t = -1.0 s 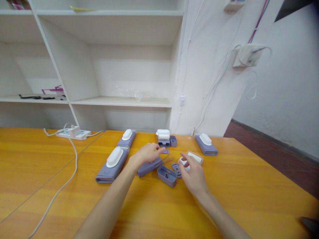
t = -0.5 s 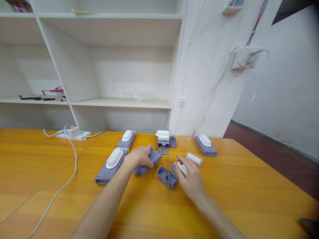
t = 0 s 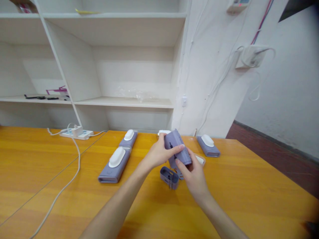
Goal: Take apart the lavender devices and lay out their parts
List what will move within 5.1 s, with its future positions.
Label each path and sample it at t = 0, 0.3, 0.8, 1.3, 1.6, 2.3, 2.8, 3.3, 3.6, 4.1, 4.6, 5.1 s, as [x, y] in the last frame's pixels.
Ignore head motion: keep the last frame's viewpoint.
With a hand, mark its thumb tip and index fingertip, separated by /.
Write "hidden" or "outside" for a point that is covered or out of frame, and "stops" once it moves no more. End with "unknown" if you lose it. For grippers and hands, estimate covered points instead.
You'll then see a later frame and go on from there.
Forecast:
lavender dispenser body: [177, 147] [201, 153] [224, 172] [223, 173] [226, 175] [232, 187] stops
white oval brush: [189, 169] [189, 169] [189, 169] [189, 169] [189, 169] [191, 170] [219, 162] [224, 168] stops
white roller with clear cover: [200, 161] [200, 161] [200, 161] [200, 161] [200, 161] [200, 161] [200, 161] [200, 161] [200, 161] [200, 161] [188, 161] [234, 183]
left hand: [181, 146]/[171, 137] [173, 164]/[167, 150] [174, 194]/[172, 182] [170, 189]/[168, 182] [170, 188]/[168, 180] [170, 187]/[168, 179] [169, 186]/[167, 179] stops
right hand: [178, 158]/[182, 146] [206, 158]/[206, 153] [228, 173]/[236, 170] [225, 174]/[228, 165] [224, 181]/[225, 173] [197, 176]/[189, 156] [226, 169]/[210, 155] [220, 174]/[222, 161] [220, 170]/[221, 163] [209, 163]/[205, 154] [192, 163]/[185, 157] [236, 188]/[225, 178]

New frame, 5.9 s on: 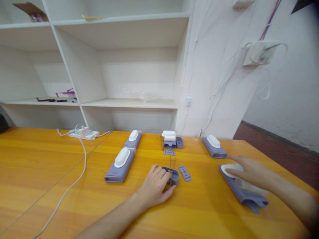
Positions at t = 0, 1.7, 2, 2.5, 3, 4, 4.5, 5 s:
lavender end cap: [172, 176] [174, 179] [177, 180] [176, 180] [177, 180] hidden hidden [273, 202]
metal coil spring: [172, 168] [172, 168] [179, 174] [188, 167] [219, 182] [222, 183] stops
left hand: [174, 188]/[172, 180] [179, 199]/[178, 184] [175, 195]/[179, 185] [172, 189]/[175, 187] [173, 186]/[175, 185] [190, 212]/[189, 204] stops

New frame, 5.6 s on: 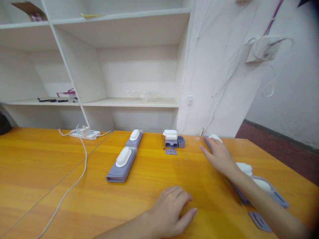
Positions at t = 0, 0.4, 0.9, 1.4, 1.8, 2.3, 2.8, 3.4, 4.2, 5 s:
lavender dispenser body: [209, 143] [213, 147] [209, 134] [182, 188] [180, 187] [181, 190] [186, 185] [191, 179] [188, 183] [181, 171]
white oval brush: [215, 138] [211, 137] [208, 129] [177, 179] [180, 182] [182, 184] [188, 181] [194, 176] [190, 179] [183, 167]
clear plastic cover: hidden hidden hidden hidden hidden [166, 184] [158, 171] [161, 170] hidden [158, 176]
white roller: hidden hidden hidden hidden hidden hidden [168, 179] [173, 171] [170, 179] [164, 156]
left hand: [194, 215]/[192, 205] [193, 217]/[191, 205] [193, 215]/[191, 204] [177, 189]/[166, 161] [180, 204]/[171, 167] [180, 213]/[172, 170] [169, 182]/[159, 159] [167, 176]/[163, 160] [183, 197]/[168, 172] [176, 156]/[165, 155]
right hand: [203, 146]/[204, 138] [204, 136]/[211, 130] [204, 136]/[214, 129] [194, 203]/[183, 177] [181, 202]/[180, 172] [183, 204]/[180, 175] [190, 195]/[187, 171] [191, 188]/[193, 166] [189, 191]/[190, 169] [182, 180]/[183, 160]

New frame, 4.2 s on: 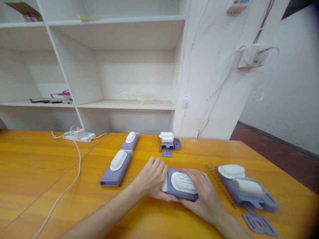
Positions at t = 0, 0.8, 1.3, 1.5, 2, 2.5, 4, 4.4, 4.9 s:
lavender dispenser body: [183, 186] [176, 174] [183, 168] [184, 169] [183, 169] [183, 169] [173, 175] stops
white oval brush: [184, 183] [177, 170] [186, 166] [187, 166] [186, 166] [186, 166] [176, 167] stops
white roller: [165, 183] [158, 159] hidden hidden hidden hidden [151, 161] stops
left hand: [177, 200]/[163, 175] [171, 159]/[160, 158] [163, 158]/[159, 161] [164, 169]/[161, 168] [161, 183]/[163, 165] [160, 169]/[163, 160] [176, 189]/[166, 157] stops
right hand: [183, 194]/[185, 171] [177, 183]/[178, 163] [181, 177]/[187, 158] [182, 178]/[188, 159] [182, 178]/[187, 158] [181, 178]/[187, 158] [167, 172]/[183, 154] [169, 167]/[179, 153] [169, 166]/[175, 153]

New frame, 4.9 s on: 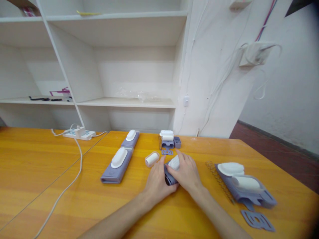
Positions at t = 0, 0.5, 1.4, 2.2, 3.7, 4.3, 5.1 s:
lavender dispenser body: [171, 173] [171, 165] [168, 162] [167, 170] [171, 158] [163, 143] [154, 160]
white oval brush: [174, 163] [191, 159] [195, 169] stops
lavender end cap: hidden hidden [182, 173] [168, 189] [171, 174] [161, 182] [188, 164]
metal coil spring: hidden hidden hidden hidden hidden [161, 167] [193, 148]
left hand: [176, 184]/[167, 157] [173, 177]/[162, 157] [154, 140]/[154, 148] [173, 147]/[166, 147] [176, 144]/[170, 139] [167, 129]/[161, 127] [165, 147]/[160, 142]
right hand: [169, 164]/[176, 151] [186, 158]/[196, 147] [175, 174]/[179, 173] [166, 184]/[166, 181] [170, 174]/[168, 172] [160, 187]/[161, 183] [184, 165]/[187, 163]

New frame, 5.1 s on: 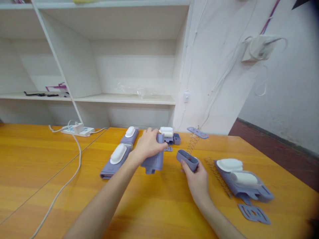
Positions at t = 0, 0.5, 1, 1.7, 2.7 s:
lavender dispenser body: [154, 156] [164, 175] stops
lavender end cap: [187, 160] [188, 160] [184, 162] [189, 160] [178, 169]
metal coil spring: [192, 145] [191, 144] [189, 144] [182, 137] [177, 154]
lavender slotted plate: [198, 133] [195, 132] [193, 131] [180, 124] [186, 159]
left hand: [165, 143]/[159, 138] [176, 168]/[170, 154] [170, 150]/[174, 145] [183, 140]/[182, 140] [172, 155]/[173, 154]
right hand: [183, 161]/[186, 159] [183, 161]/[186, 158] [181, 163]/[186, 156] [185, 162]/[186, 152] [185, 153]/[180, 153]

